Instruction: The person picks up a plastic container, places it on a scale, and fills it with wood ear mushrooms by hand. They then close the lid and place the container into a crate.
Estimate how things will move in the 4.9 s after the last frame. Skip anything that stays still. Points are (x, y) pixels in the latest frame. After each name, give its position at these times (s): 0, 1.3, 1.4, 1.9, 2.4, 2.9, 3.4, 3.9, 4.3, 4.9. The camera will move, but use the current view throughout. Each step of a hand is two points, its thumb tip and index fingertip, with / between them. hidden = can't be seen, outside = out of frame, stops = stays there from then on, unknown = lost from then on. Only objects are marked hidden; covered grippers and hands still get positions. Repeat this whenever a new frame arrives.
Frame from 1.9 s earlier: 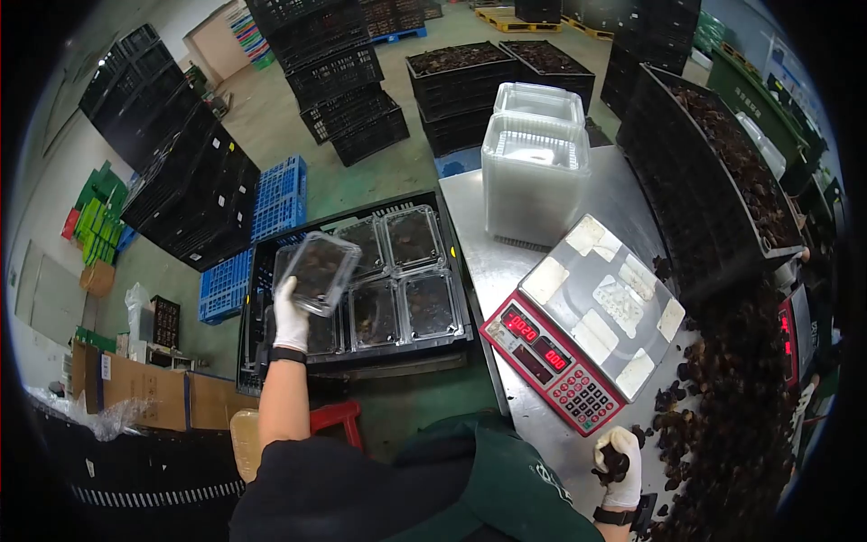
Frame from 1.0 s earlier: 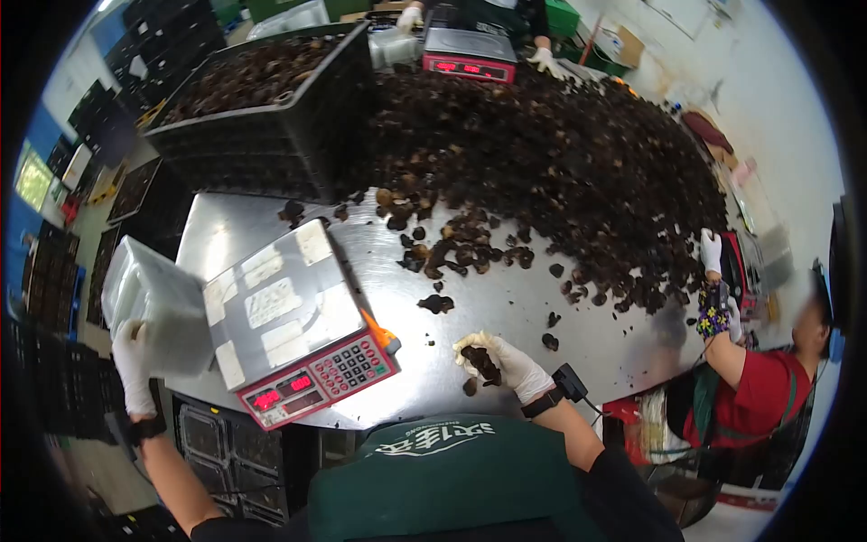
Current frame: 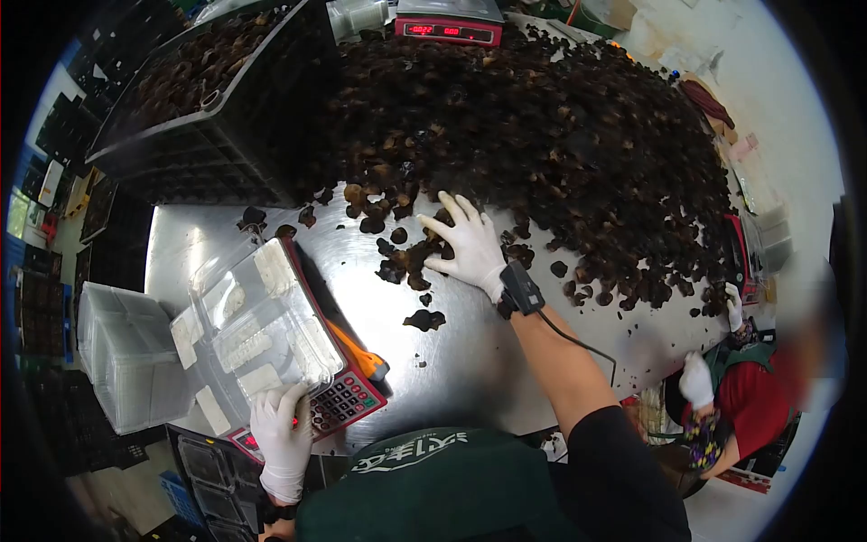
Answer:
handful of wood ear mushrooms: hidden hidden (394, 260) (395, 264) (378, 216) (399, 220) (260, 356) hidden hidden hidden
left hand: (305, 399)/(302, 389) (283, 402)/(228, 358) (277, 405)/(228, 357) (285, 400)/(233, 358) (283, 402)/(234, 359) (289, 397)/(237, 354) (280, 390)/(208, 347) (285, 381)/(250, 336) (334, 354)/(342, 346) (268, 337)/(263, 324)
right hand: (432, 260)/(427, 219) (323, 314)/(312, 269) (386, 272)/(385, 223) (390, 258)/(389, 252) (376, 228)/(376, 202) (384, 229)/(384, 227) (253, 372)/(250, 344) (348, 311)/(343, 303) (447, 337)/(443, 334) (470, 330)/(465, 330)

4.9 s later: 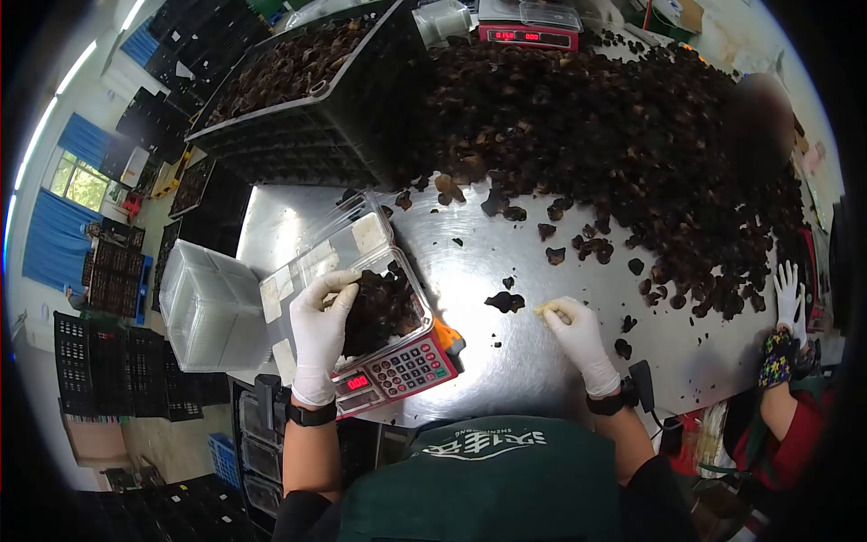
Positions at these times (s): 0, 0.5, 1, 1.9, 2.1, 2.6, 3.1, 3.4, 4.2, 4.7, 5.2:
handful of wood ear mushrooms: hidden hidden hidden hidden hidden hidden (591, 254) (635, 234) (594, 270) (452, 261) hidden
left hand: (356, 290)/(353, 277) (494, 374)/(509, 351) (525, 404)/(547, 377) (517, 398)/(537, 374) (518, 398)/(536, 375) (521, 394)/(538, 373) (519, 386)/(535, 372) (507, 389)/(522, 371) (435, 406)/(453, 383) (315, 378)/(313, 354) (333, 336)/(316, 301)
right hand: (544, 312)/(540, 312) (510, 372)/(488, 366) (675, 390)/(690, 378) (615, 266)/(617, 256) (599, 255)/(605, 221) (618, 256)/(616, 227) (583, 258)/(590, 238) (624, 230)/(626, 230) (586, 270)/(591, 263) (447, 270)/(442, 252) (390, 321)/(377, 279)

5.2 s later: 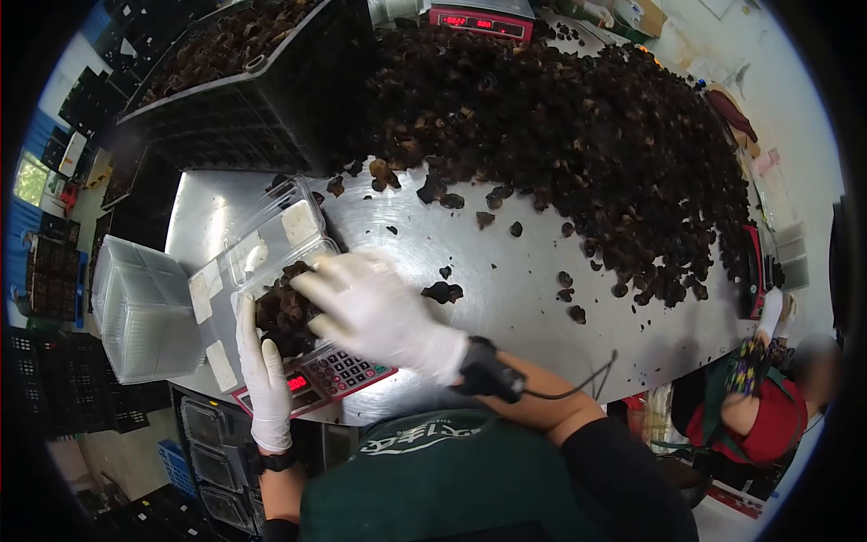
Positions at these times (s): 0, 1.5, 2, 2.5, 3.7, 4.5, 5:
few wood ear mushroom pieces: hidden hidden hidden hidden hidden (301, 283) (421, 302)
left hand: (268, 338)/(248, 300) (230, 359)/(198, 325) (209, 397)/(176, 374) (182, 347)/(152, 313) (235, 268)/(218, 236) (278, 316)/(272, 291) (219, 248)/(197, 232)
right hand: (327, 320)/(311, 274) (358, 236)/(351, 234) (284, 267)/(273, 252) (290, 254)/(288, 256) (313, 282)/(309, 272) (309, 288)/(316, 283) (396, 275)/(388, 286)

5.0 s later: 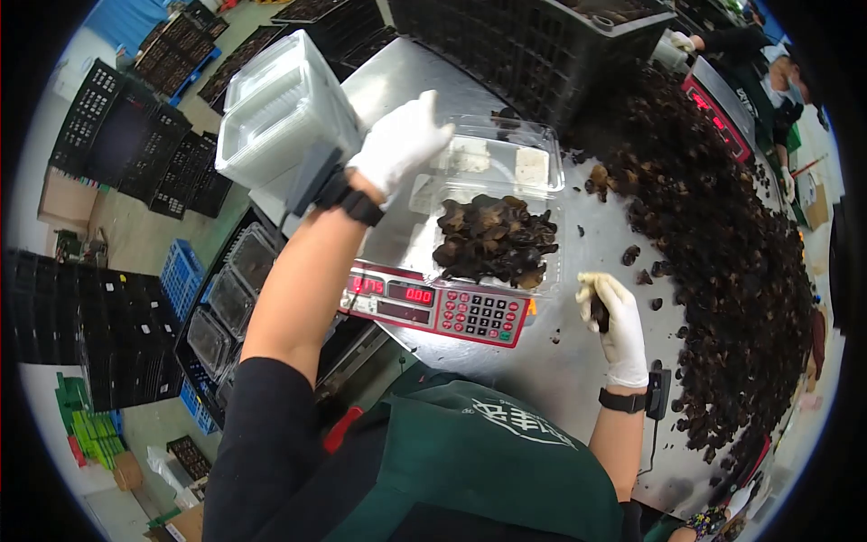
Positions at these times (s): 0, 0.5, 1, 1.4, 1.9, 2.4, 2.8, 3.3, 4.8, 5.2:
clear plastic clamshell container: (497, 206) (501, 223) (499, 236) (444, 282) (176, 384) (198, 352) hidden hidden hidden hidden
clear plastic clamshell container: hidden hidden hidden hidden hidden hidden (244, 110) (279, 48) (469, 205) (469, 205)
few wood ear mushroom pieces: (599, 312) (591, 319) (568, 313) (541, 346) (533, 349) (574, 366) (556, 383) (566, 389) (469, 240) (469, 240)
left hand: (448, 127)/(428, 96) (422, 189)/(450, 153) (435, 256)/(437, 214) (376, 334)/(374, 283) (196, 402)/(182, 408) (210, 361)/(214, 362) (244, 154)/(234, 123) (255, 103)/(258, 87) (547, 390)/(566, 375) (533, 378)/(557, 372)
right hand: (598, 277)/(580, 279) (603, 279)/(566, 293) (560, 285)/(551, 305) (511, 319)/(504, 341) (490, 334)/(481, 348) (544, 343)/(531, 354) (555, 365)/(538, 368) (584, 371)/(568, 371) (632, 296)/(656, 262) (665, 294)/(671, 284)

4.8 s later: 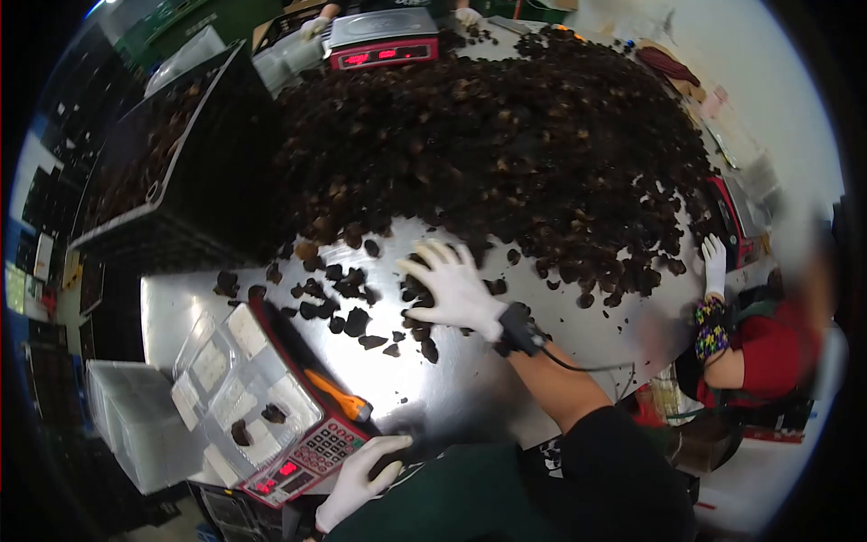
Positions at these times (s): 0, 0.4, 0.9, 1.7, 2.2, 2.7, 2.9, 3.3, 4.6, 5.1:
left hand: (401, 467)/(406, 442) (406, 449)/(416, 430) (409, 454)/(421, 430) (409, 454)/(424, 432) (406, 452)/(420, 432) stops
right hand: (415, 309)/(403, 261) (439, 274)/(436, 259) (339, 294)/(332, 283) (324, 201)/(316, 181) (417, 316)/(404, 269) (432, 344)/(427, 303) (435, 396)/(413, 374) (448, 367)/(439, 324) (475, 352)/(472, 330) (442, 395)/(428, 384)

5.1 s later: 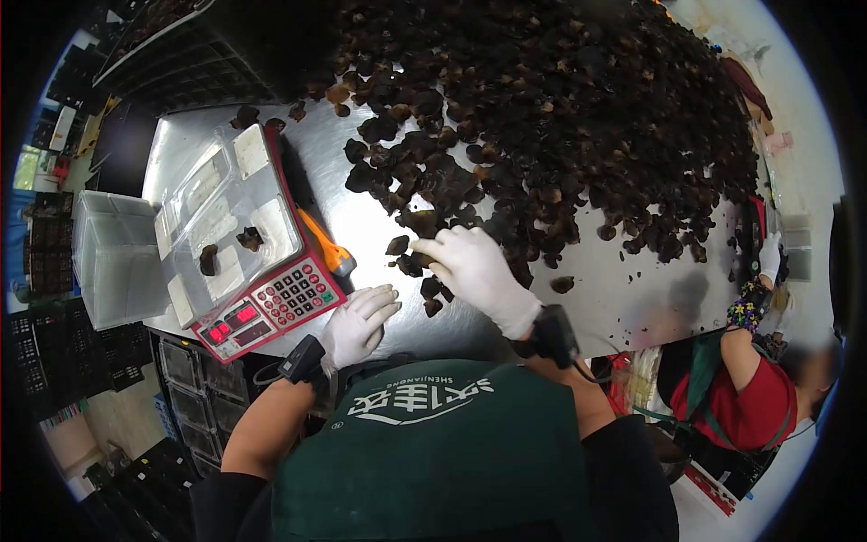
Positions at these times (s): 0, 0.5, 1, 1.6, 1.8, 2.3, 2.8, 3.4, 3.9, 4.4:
handful of wood ear mushrooms: hidden (428, 238) (425, 300) (436, 313) (432, 307) (396, 293) (404, 257) (417, 208) (369, 282) (213, 292)
handful of wood ear mushrooms: hidden hidden hidden hidden hidden hidden (507, 247) (527, 237) (465, 249) (203, 201)
left hand: (375, 322)/(398, 306) (377, 322)/(398, 305) (426, 314)/(431, 282) (438, 320)/(450, 297) (432, 312)/(443, 294) (403, 288)/(406, 282) (441, 200)/(474, 176) (431, 187)/(437, 172) (359, 257)/(398, 265) (213, 292)/(215, 263)
right hand: (435, 265)/(425, 246) (439, 241)/(443, 230) (449, 299)/(436, 296) (456, 311)/(448, 302) (498, 293)/(500, 277) (491, 274)/(492, 241) (486, 290)/(484, 256) (530, 211)/(517, 208) (470, 202)/(444, 201) (195, 192)/(195, 197)

